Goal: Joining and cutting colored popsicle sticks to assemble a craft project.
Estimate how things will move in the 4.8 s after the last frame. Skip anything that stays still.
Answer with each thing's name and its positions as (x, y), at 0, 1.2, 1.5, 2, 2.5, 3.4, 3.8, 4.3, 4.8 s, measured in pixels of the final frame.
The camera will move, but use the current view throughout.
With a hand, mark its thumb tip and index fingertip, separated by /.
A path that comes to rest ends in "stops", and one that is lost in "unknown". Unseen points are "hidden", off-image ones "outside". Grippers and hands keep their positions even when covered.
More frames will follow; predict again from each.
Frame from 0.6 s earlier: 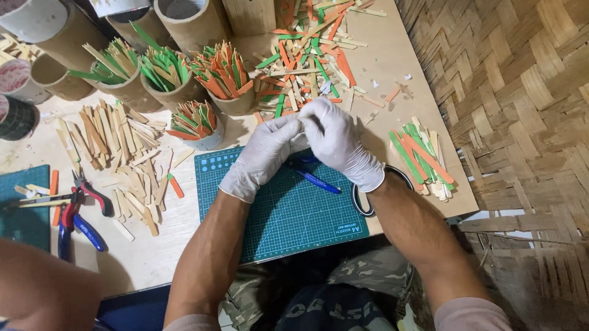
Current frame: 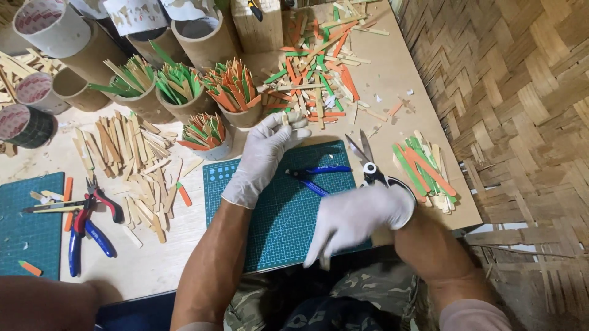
short plain wooden stick pieces: (286, 120) (307, 129) (300, 129) (289, 129) (278, 128) hidden hidden hidden hidden
green popsicle stick: hidden hidden hidden hidden hidden hidden (299, 92) (288, 108) (296, 117)
left hand: (291, 126)/(295, 114) (309, 142)/(308, 114) (309, 138)/(307, 110) (295, 130)/(299, 115) (266, 111)/(271, 106) (269, 117)/(278, 119) (280, 126)/(286, 117) (289, 127)/(291, 121) (297, 131)/(297, 131)
right hand: (326, 251)/(311, 261) (312, 127)/(310, 127) (307, 126)/(307, 130) (300, 138)/(298, 140) (305, 221)/(309, 223) (296, 116)/(304, 115) (311, 121)/(311, 121) (297, 143)/(297, 139) (300, 112)/(298, 112)

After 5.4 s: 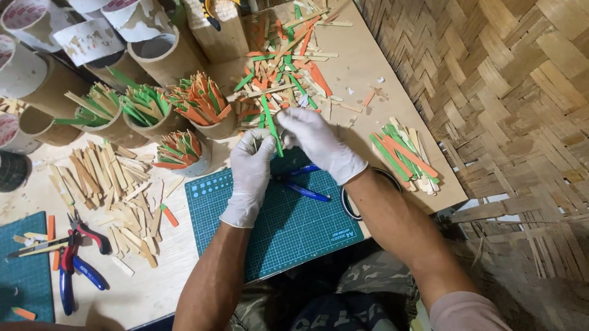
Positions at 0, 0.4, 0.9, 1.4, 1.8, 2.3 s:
short plain wooden stick pieces: hidden hidden hidden hidden (257, 141) (275, 147)
green popsicle stick: (271, 126) (273, 129) (274, 130) (275, 129) (255, 121) (262, 126)
left hand: (276, 138)/(273, 139) (279, 142)/(274, 141) (279, 141)/(276, 143) (272, 140)/(273, 146) (266, 134)/(265, 133) (256, 133)/(261, 124)
right hand: (278, 121)/(274, 124) (275, 119)/(274, 126) (276, 130)/(276, 128) (310, 42)/(300, 36) (301, 33)/(296, 29) (381, 102)/(375, 95)

